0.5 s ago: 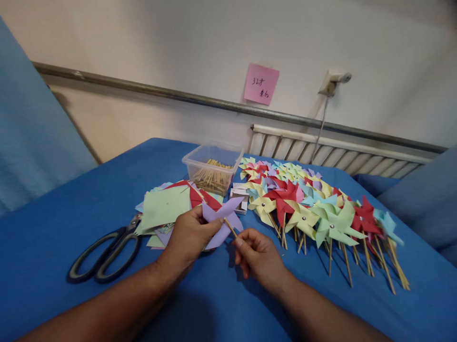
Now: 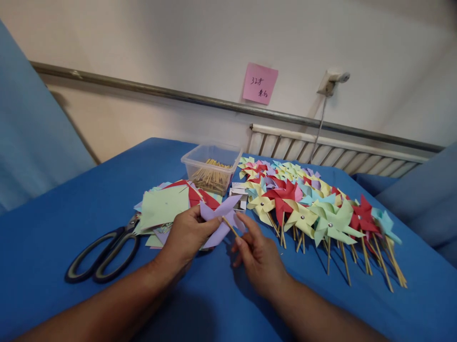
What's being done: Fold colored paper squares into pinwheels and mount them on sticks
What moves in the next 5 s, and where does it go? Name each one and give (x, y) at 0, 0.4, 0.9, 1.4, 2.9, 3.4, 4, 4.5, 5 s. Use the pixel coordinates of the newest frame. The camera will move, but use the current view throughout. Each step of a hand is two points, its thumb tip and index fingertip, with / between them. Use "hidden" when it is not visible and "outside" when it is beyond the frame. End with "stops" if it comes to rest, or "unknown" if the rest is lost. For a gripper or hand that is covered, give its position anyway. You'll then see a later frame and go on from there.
purple paper pinwheel: (221, 219) (222, 222) (224, 223) (224, 223) (224, 219) (224, 219) (223, 218) (224, 214) (228, 209)
right hand: (236, 240)/(233, 220) (241, 244)/(228, 224) (244, 248)/(227, 227) (240, 244)/(227, 227) (238, 244)/(226, 224) (239, 243)/(227, 223) (238, 243)/(227, 225) (240, 241)/(229, 220) (242, 233)/(238, 232)

